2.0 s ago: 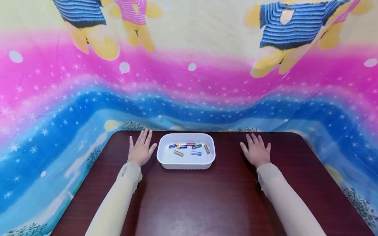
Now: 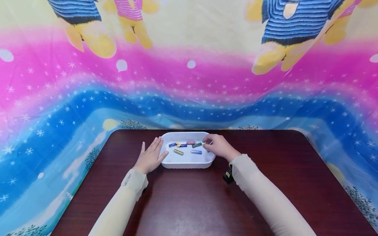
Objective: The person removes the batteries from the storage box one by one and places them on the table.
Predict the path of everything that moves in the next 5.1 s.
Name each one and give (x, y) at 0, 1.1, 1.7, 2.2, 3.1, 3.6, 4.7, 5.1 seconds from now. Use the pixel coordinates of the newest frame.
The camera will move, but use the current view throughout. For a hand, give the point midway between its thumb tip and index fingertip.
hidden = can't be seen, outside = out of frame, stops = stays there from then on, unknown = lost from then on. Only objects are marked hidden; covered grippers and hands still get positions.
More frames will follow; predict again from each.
right hand: (204, 144) (198, 146) (196, 148) (197, 150) stops

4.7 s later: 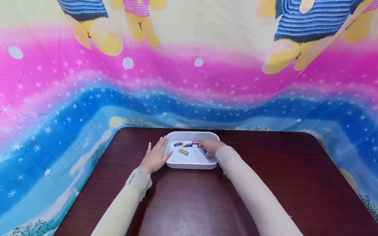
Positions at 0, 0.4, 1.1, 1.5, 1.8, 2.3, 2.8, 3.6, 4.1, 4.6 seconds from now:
light blue battery: (202, 151) (201, 150) (200, 148) (201, 147) (202, 147) (205, 148) (210, 149) (212, 156) (205, 162) (195, 165)
right hand: (204, 154) (202, 152) (201, 149) (202, 149) (203, 149) (206, 149) (212, 149) (215, 157) (208, 163) (197, 166)

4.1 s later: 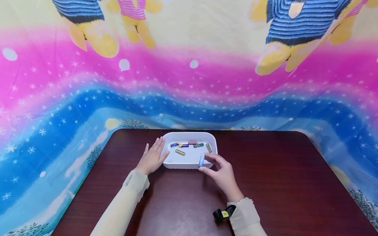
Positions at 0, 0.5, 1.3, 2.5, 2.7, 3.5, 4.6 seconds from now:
light blue battery: (201, 161) (192, 164) (177, 173) (165, 181) (165, 182) (164, 185) (166, 186)
right hand: (204, 162) (194, 166) (179, 174) (166, 182) (165, 183) (165, 187) (167, 188)

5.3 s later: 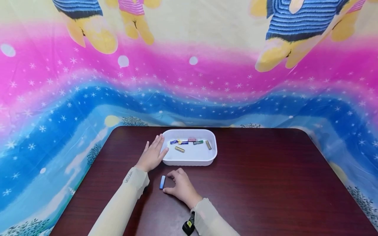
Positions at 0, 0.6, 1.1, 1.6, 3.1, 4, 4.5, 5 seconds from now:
right hand: (166, 185) (169, 182) (171, 178) (180, 162) (179, 139) (180, 141) (181, 143) (179, 148)

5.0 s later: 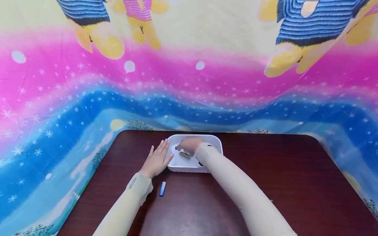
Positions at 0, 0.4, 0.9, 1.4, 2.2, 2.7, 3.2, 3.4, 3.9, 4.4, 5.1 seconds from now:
gold battery: (184, 155) (184, 155) (185, 155) (185, 155) (189, 153) (193, 152) (196, 151) (197, 151) (198, 152) (197, 156) (195, 165)
right hand: (184, 153) (187, 154) (188, 155) (189, 156) (194, 156) (197, 154) (199, 154) (199, 154) (200, 155) (199, 159) (198, 168)

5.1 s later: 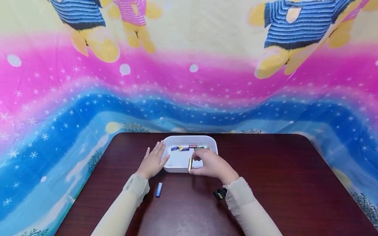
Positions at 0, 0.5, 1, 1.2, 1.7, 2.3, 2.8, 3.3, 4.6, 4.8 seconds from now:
gold battery: (190, 165) (186, 172) (179, 176) (178, 177) (176, 181) (171, 185) (168, 188) stops
right hand: (193, 168) (188, 174) (182, 178) (181, 180) (178, 184) (174, 187) (170, 191) stops

